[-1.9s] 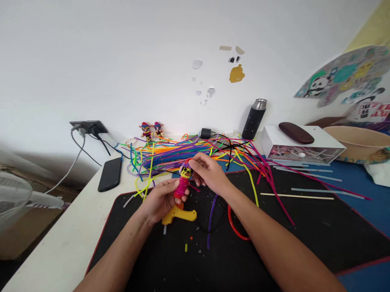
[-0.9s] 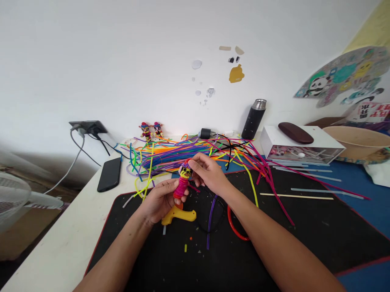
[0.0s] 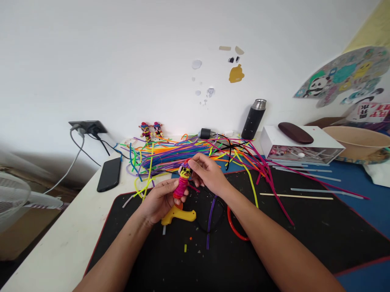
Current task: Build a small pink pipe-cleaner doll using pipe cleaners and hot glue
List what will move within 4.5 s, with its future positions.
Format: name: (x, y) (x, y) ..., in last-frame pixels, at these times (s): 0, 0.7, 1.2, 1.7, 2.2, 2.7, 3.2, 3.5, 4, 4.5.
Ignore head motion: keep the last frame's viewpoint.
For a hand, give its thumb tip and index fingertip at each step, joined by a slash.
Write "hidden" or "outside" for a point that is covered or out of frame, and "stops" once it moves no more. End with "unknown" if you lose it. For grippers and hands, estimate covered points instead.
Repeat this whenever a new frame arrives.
pink pipe-cleaner doll with yellow face: (182, 182) (182, 182) (182, 182) (182, 180) (179, 175) (177, 172) stops
left hand: (181, 182)/(185, 186) (181, 182)/(184, 187) (181, 182)/(185, 185) (181, 182)/(184, 184) (179, 177)/(180, 177) (176, 176)/(175, 171) stops

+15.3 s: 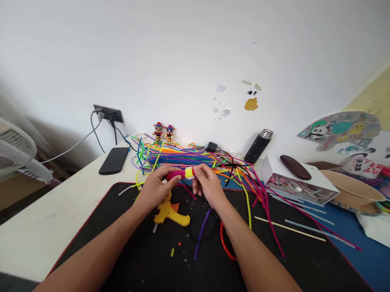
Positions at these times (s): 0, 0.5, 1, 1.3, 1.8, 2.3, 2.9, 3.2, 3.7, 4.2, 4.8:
left hand: (181, 176)/(181, 173) (182, 174)/(182, 172) (178, 169)/(179, 173) (186, 174)/(186, 182) (189, 181)/(190, 185) stops
right hand: (194, 166)/(194, 174) (198, 163)/(195, 173) (201, 161)/(195, 165) (196, 164)/(194, 167) (192, 166)/(192, 171) stops

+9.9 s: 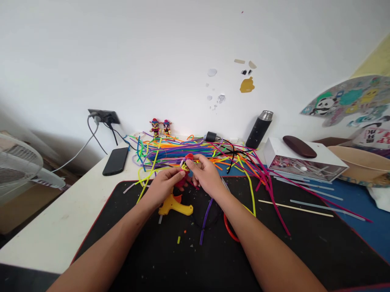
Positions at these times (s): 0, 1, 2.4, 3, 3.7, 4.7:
left hand: (189, 172)/(188, 179) (184, 169)/(187, 171) (182, 167)/(183, 171) (183, 167)/(184, 171) stops

